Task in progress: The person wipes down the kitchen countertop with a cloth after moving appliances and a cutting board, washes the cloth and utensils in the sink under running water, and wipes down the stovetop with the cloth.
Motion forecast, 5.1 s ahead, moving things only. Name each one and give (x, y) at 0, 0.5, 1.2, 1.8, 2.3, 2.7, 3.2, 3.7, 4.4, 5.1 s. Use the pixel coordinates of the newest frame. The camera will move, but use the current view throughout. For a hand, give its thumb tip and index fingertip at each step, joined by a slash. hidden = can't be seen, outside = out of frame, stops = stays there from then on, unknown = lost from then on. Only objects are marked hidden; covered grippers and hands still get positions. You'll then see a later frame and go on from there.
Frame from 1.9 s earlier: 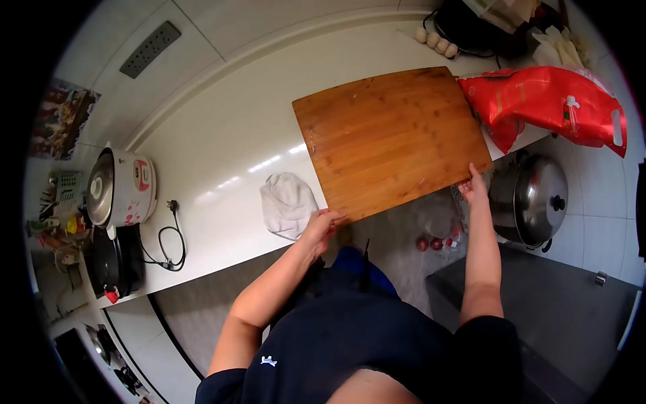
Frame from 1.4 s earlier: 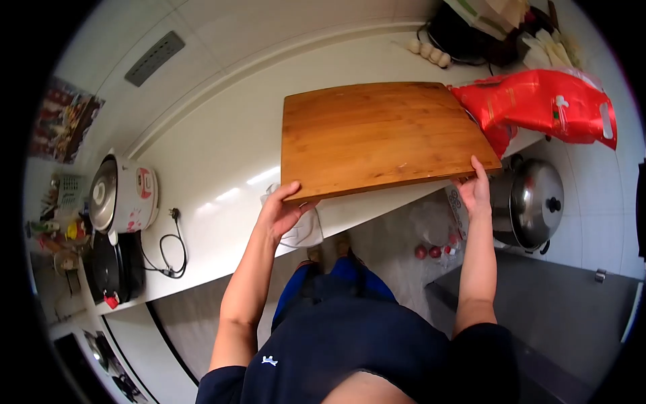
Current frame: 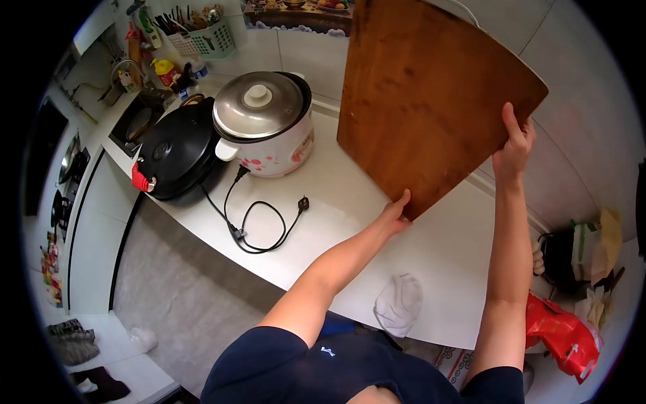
wooden cutting board: (429, 101) (410, 82) (408, 95) stops
white cleaning cloth: (399, 304) (399, 304) (399, 304) (397, 299) (451, 325) (501, 322) (404, 300) (498, 322) (448, 231) (511, 261)
left hand: (407, 189)/(404, 199) (389, 146)/(369, 142) (386, 135)/(362, 126) (392, 185)/(389, 174) (374, 281)/(373, 269) (308, 325)/(305, 320) (330, 306)/(331, 307) (341, 301)/(336, 305) (343, 301)/(335, 302) (340, 301)/(330, 304)
right hand: (511, 105)/(508, 93) (485, 59)/(483, 54) (495, 74)/(503, 83) (388, 312)/(397, 293) (448, 328)/(459, 320) (507, 315)/(513, 311) (398, 314)/(404, 298) (504, 309)/(515, 308) (450, 234)/(449, 222) (515, 254)/(521, 249)

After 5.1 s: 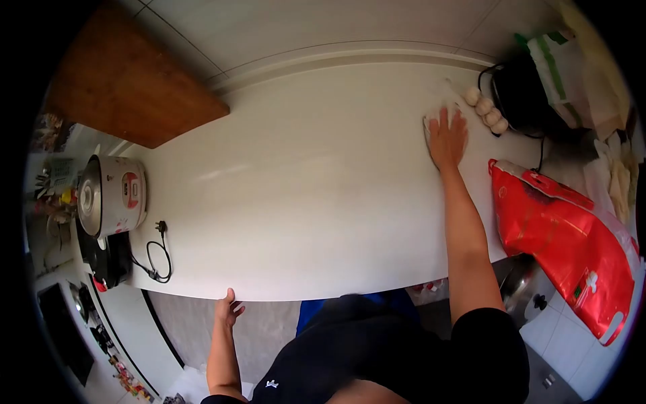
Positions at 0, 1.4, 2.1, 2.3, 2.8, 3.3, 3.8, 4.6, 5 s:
white cleaning cloth: (444, 129) (478, 144) (451, 85) (429, 78) (271, 108) (383, 84) (277, 92) (385, 82) (343, 200)
net bag of garlic: (487, 110) (422, 110) (298, 230) (280, 258) (271, 259) (268, 265) (262, 268) (268, 261) (278, 238)
left hand: (229, 288)/(234, 290) (419, 125)/(419, 98) (302, 245)/(282, 226) (290, 273)/(267, 258) (284, 272)/(259, 256) (276, 278)/(253, 264) (270, 281)/(248, 267) (277, 277)/(254, 260) (290, 258)/(268, 240)
right hand: (434, 121)/(445, 109) (464, 135)/(483, 125) (439, 81)/(448, 69) (420, 68)/(436, 63) (257, 122)/(254, 107) (375, 76)/(382, 69) (267, 89)/(273, 81) (371, 79)/(375, 65) (334, 222)/(328, 205)

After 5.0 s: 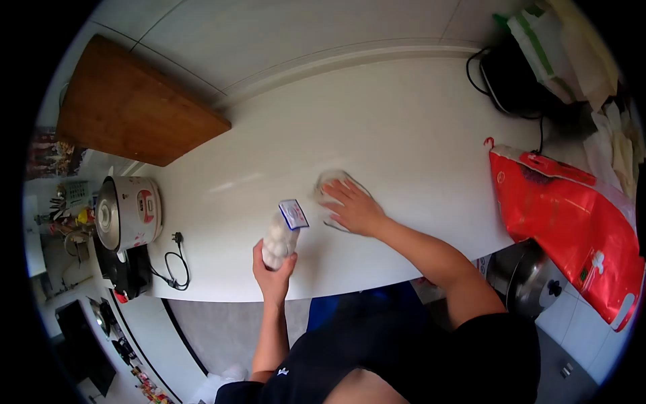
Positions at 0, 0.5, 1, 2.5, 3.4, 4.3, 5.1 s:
white cleaning cloth: (341, 199) (423, 161) (427, 146) (411, 238) (465, 151) (473, 229) (482, 237)
net bag of garlic: (281, 238) (288, 240) (283, 240) (340, 212) (348, 205) (340, 210) (340, 210)
red rice bag: (565, 222) (565, 222) (565, 222) (565, 222) (565, 222) (597, 221) (566, 81)
left hand: (291, 256)/(271, 240) (304, 255)/(281, 241) (298, 252)/(277, 241) (341, 233)/(328, 214) (348, 224)/(335, 200) (575, 262)/(596, 224) (600, 75)/(583, 43)
right hand: (334, 220)/(327, 205) (443, 134)/(438, 129) (412, 151)/(406, 131) (393, 247)/(394, 222) (446, 144)/(465, 131) (457, 242)/(467, 219) (464, 243)/(475, 220)

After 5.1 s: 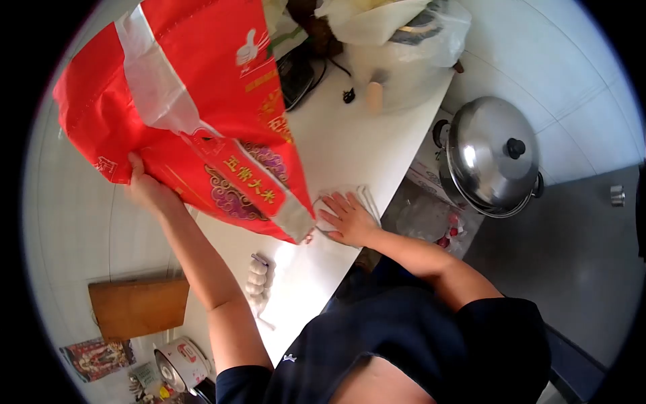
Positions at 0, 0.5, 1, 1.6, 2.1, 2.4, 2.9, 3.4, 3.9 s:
white cleaning cloth: (344, 213) (356, 137) (290, 222) (354, 203) (391, 135) (363, 131) (337, 79) (334, 106) (334, 89)
red rice bag: (192, 111) (169, 170) (178, 175) (165, 157) stops
black power cord with plug: (348, 95) (348, 95) (348, 95) (348, 95) (348, 95) (349, 88) (304, 108) (293, 114) (292, 122)
left hand: (136, 147)/(132, 143) (146, 181)/(141, 179) (147, 181)/(142, 180) (191, 213)/(175, 222) (302, 181)/(296, 171) (351, 94)/(348, 86) (299, 113)/(300, 109) (290, 116)/(290, 110) (289, 126)/(290, 118)
right hand: (330, 234)/(322, 211) (340, 141)/(342, 121) (285, 236)/(272, 225) (343, 217)/(337, 198) (371, 136)/(382, 117) (343, 137)/(343, 120) (324, 82)/(332, 66) (320, 113)/(319, 97) (322, 100)/(325, 84)

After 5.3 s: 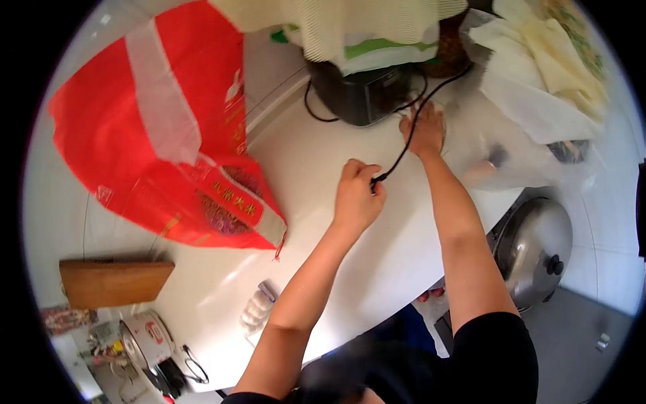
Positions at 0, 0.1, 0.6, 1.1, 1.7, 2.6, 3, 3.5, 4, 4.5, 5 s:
white cleaning cloth: (426, 123) (416, 142) (339, 151) (344, 234) (424, 233) (363, 270) (365, 275) (348, 270) (363, 187) (380, 246) (334, 311)
net bag of garlic: (257, 309) (257, 309) (257, 309) (257, 309) (258, 304) (262, 322) (264, 330) (263, 337) (256, 341) (348, 234) (435, 204)
black power cord with plug: (373, 183) (380, 181) (422, 181) (432, 195) stops
left hand: (376, 185)/(378, 171) (381, 185)/(383, 170) (413, 192)/(413, 174) (278, 336)/(255, 325) (265, 320)/(244, 305) (269, 338)/(254, 324) (272, 343)/(257, 332) (272, 351)/(259, 340) (267, 353)/(254, 342) (344, 254)/(331, 230) (424, 217)/(427, 194)
right hand: (408, 119)/(418, 102) (398, 137)/(409, 116) (318, 157)/(315, 136) (333, 251)/(315, 237) (404, 244)/(404, 221) (357, 280)/(337, 268) (352, 277)/(332, 269) (340, 281)/(318, 268) (348, 201)/(344, 184) (372, 266)/(359, 257) (345, 327)/(337, 307)

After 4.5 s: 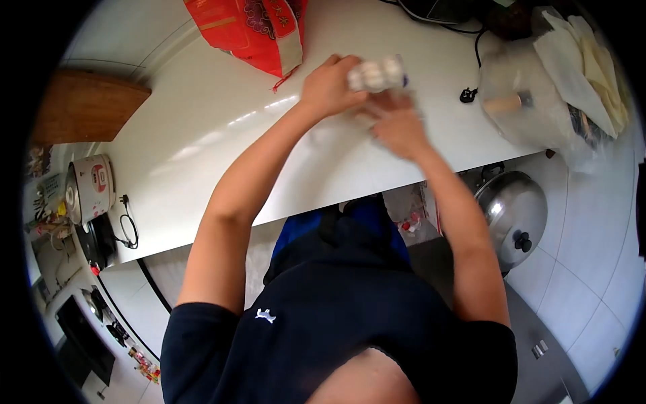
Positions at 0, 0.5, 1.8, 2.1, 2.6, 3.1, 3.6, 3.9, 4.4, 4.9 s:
white cleaning cloth: (389, 114) (320, 153) (221, 209) (186, 226) (153, 240) stops
net bag of garlic: (373, 76) (455, 106) (431, 103) stops
white floral rice cooker with steel lid: (89, 189) (89, 189) (89, 189) (89, 189) (89, 189) (87, 188) (77, 200) (89, 176) (128, 139) (95, 186)
left hand: (363, 91)/(360, 64) (441, 111)/(452, 92) (250, 294)/(251, 294) (241, 300)/(242, 300) (129, 260)/(130, 258) (84, 225)/(92, 220) (81, 239)/(82, 230) (92, 215)/(94, 205) (123, 164)/(130, 155) (121, 221)/(123, 204)
right hand: (375, 128)/(364, 115) (325, 176)/(326, 149) (230, 229)/(209, 221) (196, 243)/(179, 238) (159, 254)/(150, 251) (75, 170)/(79, 162) (74, 186)/(72, 166) (100, 167)/(98, 139) (189, 91)/(194, 63) (171, 133)/(194, 108)

